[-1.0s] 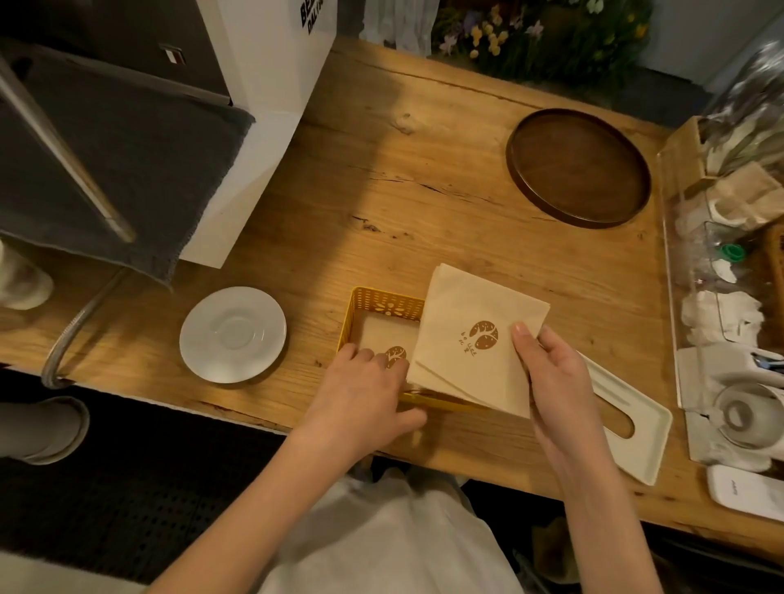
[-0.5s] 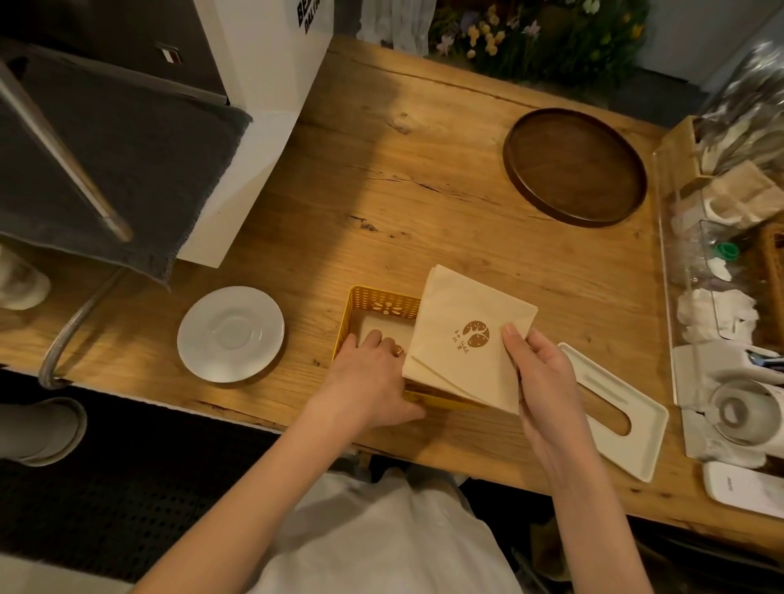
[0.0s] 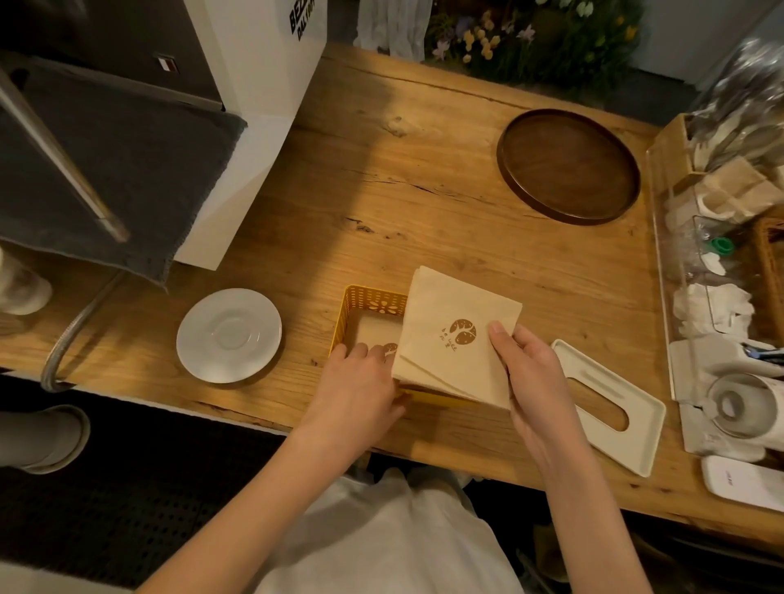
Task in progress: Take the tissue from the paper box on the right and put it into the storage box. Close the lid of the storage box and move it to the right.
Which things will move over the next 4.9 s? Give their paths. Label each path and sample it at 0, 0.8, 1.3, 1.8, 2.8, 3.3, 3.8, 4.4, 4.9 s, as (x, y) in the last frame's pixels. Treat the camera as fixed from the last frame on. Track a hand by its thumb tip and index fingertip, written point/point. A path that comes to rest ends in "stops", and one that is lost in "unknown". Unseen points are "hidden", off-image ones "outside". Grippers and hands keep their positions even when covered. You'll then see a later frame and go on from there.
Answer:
stack of brown printed paper napkins: (457, 338) (385, 334) (386, 339) (388, 346) stops
white slotted box lid: (598, 404) (598, 404) (598, 404) (598, 404) (598, 404) (598, 404) (596, 402) (544, 310) (394, 337)
left hand: (414, 386)/(402, 350) (406, 392)/(393, 393) (402, 382)/(404, 386) (419, 383)/(399, 400) (413, 362)/(414, 365) (373, 330)/(379, 322) (351, 322)/(347, 290) (340, 318)/(357, 299) (310, 321)/(348, 312)
right hand: (491, 323)/(474, 316) (411, 331)/(411, 326) (427, 341)/(432, 329) (436, 348)/(442, 338) (499, 312)/(487, 301) (543, 409)/(572, 341) (541, 420)/(569, 338) (495, 376)/(539, 248) (355, 397)/(359, 279)

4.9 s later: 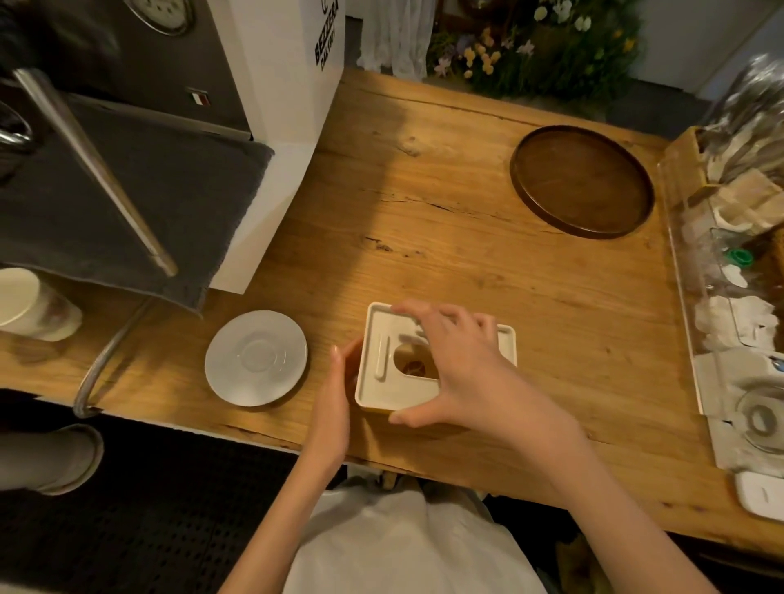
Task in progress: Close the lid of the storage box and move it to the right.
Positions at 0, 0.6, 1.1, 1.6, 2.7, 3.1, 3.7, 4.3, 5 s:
yellow perforated storage box: (431, 377) (431, 377) (431, 377) (431, 377) (453, 367) (543, 325) (682, 297) (696, 295) (698, 298)
white slotted box lid: (435, 364) (434, 364) (447, 368) (445, 368) (458, 353) (566, 309) (715, 287) (727, 286) (734, 283)
left hand: (340, 344)/(374, 333) (380, 333)/(365, 295) (411, 330)/(379, 282) (408, 338)/(382, 285) (405, 337)/(390, 293) (471, 350)/(461, 315) (476, 343)/(469, 364) (482, 340)/(474, 365) (450, 302)/(446, 331)
right hand: (390, 421)/(390, 303) (407, 339)/(424, 274) (452, 323)/(443, 315) (441, 321)/(445, 310) (428, 401)/(474, 299) (525, 322)/(610, 290) (655, 269)/(690, 250) (670, 265)/(704, 251) (680, 253)/(698, 242)

